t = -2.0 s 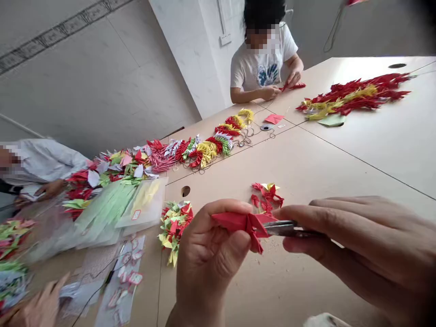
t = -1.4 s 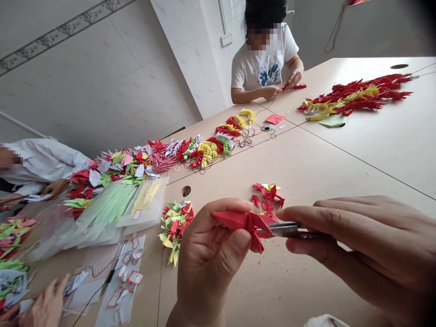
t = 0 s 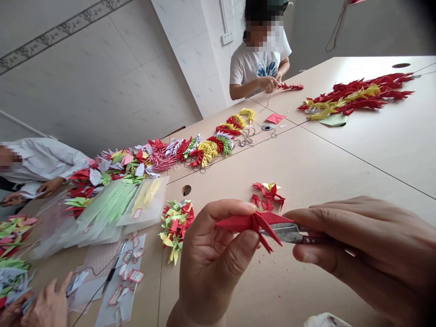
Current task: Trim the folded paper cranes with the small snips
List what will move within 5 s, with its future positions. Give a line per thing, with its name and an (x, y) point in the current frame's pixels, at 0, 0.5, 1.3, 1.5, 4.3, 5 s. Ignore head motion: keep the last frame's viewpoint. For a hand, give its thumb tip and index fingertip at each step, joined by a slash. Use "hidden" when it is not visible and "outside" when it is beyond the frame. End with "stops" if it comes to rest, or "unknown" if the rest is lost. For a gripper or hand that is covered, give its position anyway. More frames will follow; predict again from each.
small metal snips: (294, 233) (296, 233) (298, 225) (293, 226) (401, 187) (372, 168)
red paper crane: (254, 224) (254, 223) (250, 220) (251, 222) (214, 216) (214, 216)
right hand: (288, 308)/(280, 248) (294, 246)/(277, 228) (284, 269)/(274, 224) (287, 286)/(279, 230) (399, 199)/(368, 203) (360, 177)/(355, 187)

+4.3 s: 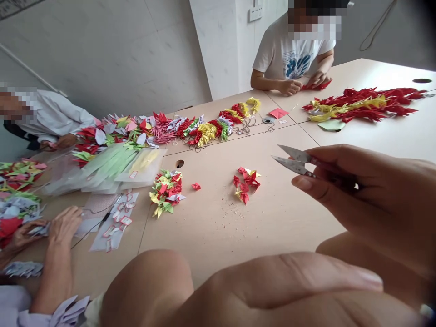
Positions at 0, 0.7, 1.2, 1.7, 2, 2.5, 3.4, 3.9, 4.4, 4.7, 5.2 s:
small metal snips: (305, 163) (302, 153) (295, 159) (287, 160) (282, 161) (251, 182) (253, 183) (250, 189) (247, 179) (245, 183) (241, 172)
red paper crane: hidden hidden hidden hidden (218, 186) (228, 179) (224, 173) (212, 166) (207, 171) stops
right hand: (291, 166)/(293, 178) (286, 155)/(294, 170) (281, 161)/(284, 170) (272, 163)/(275, 171) (272, 166)/(278, 174) (233, 175)/(242, 186) (241, 174)/(229, 181) (230, 179)/(223, 187) (222, 185)/(221, 177) (220, 184)/(240, 198) (226, 177)/(226, 176)

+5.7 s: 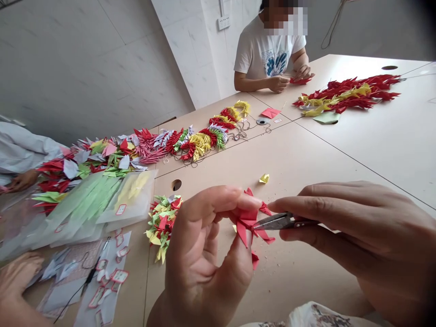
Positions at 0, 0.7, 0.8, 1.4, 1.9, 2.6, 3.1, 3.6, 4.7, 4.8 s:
small metal snips: (286, 221) (285, 222) (285, 222) (284, 221) (284, 219) (287, 222) (283, 217) (279, 219) (294, 232) (297, 231)
red paper crane: (247, 223) (251, 220) (251, 220) (252, 220) (252, 218) (247, 203) (246, 201) (250, 202) (261, 226) (258, 222)
left hand: (242, 226)/(238, 195) (244, 226)/(243, 187) (245, 229)/(241, 189) (249, 230)/(258, 194) (251, 220)/(258, 191) (259, 215)/(232, 187) (246, 215)/(227, 196) (247, 222)/(236, 202) (266, 217)/(260, 236) (259, 214)/(258, 230)
right hand: (275, 241)/(269, 213) (286, 220)/(270, 219) (287, 222)/(272, 219) (285, 219)/(271, 217) (284, 225)/(271, 215) (284, 231)/(298, 251) (277, 225)/(278, 236) (274, 285)/(272, 232) (304, 260)/(271, 256) (307, 256)/(277, 253)

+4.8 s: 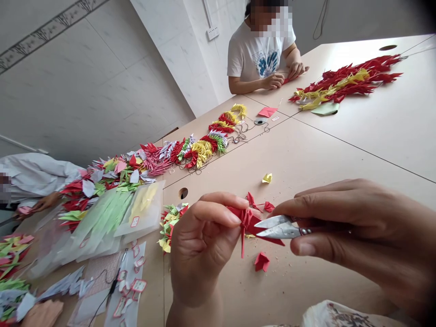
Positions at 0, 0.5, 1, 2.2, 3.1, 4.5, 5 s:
small metal snips: (288, 228) (282, 218) (279, 221) (278, 221) (281, 211) stops
red paper crane: (248, 223) (246, 216) (245, 215) (244, 215) (241, 211) (243, 205) (243, 205)
left hand: (249, 215)/(246, 230) (245, 215)/(239, 217) (244, 218)/(233, 218) (245, 215)/(230, 233) (246, 214)/(225, 227) (278, 191)/(256, 191) (245, 212)/(240, 214)
right hand: (291, 250)/(274, 251) (279, 226)/(291, 240) (270, 232)/(286, 244) (268, 235)/(271, 236) (272, 221)/(281, 228) (273, 213)/(275, 219) unknown

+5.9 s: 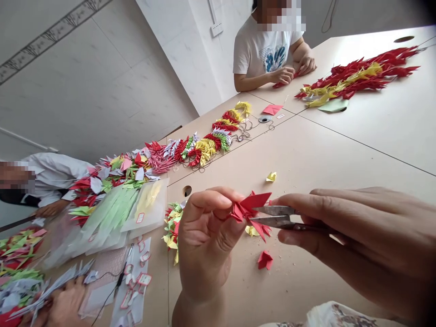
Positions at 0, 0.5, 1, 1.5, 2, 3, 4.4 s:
red paper crane: (245, 209) (248, 215) (247, 216) (248, 216) (250, 216) stops
left hand: (244, 217)/(226, 208) (250, 220)/(237, 211) (254, 219)/(245, 211) (263, 213)/(245, 210) (262, 213)/(246, 212) (265, 212)/(245, 211) (260, 214)/(245, 212)
right hand: (275, 244)/(275, 236) (284, 221)/(277, 230) (278, 248)/(277, 226) (282, 224)/(289, 242) (280, 267)/(282, 239) (283, 217)/(292, 243) (286, 223)/(291, 242)

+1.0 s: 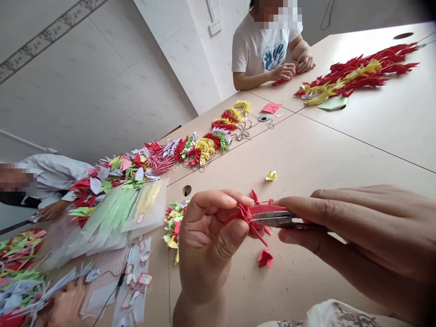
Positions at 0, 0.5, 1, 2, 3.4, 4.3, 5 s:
small metal snips: (284, 219) (283, 219) (284, 219) (285, 220) (287, 221) (287, 222) (291, 225)
left hand: (253, 217)/(244, 210) (263, 211)/(244, 209) (261, 212)/(245, 211) (264, 210)/(245, 209) (259, 212)/(244, 211) (276, 214)/(250, 217) (252, 213)/(231, 210)
right hand: (278, 246)/(277, 224) (281, 223)/(289, 240) (280, 266)/(282, 237) (283, 216)/(292, 241) (285, 221)/(291, 240) (284, 223)/(285, 238) (289, 237)/(302, 250)

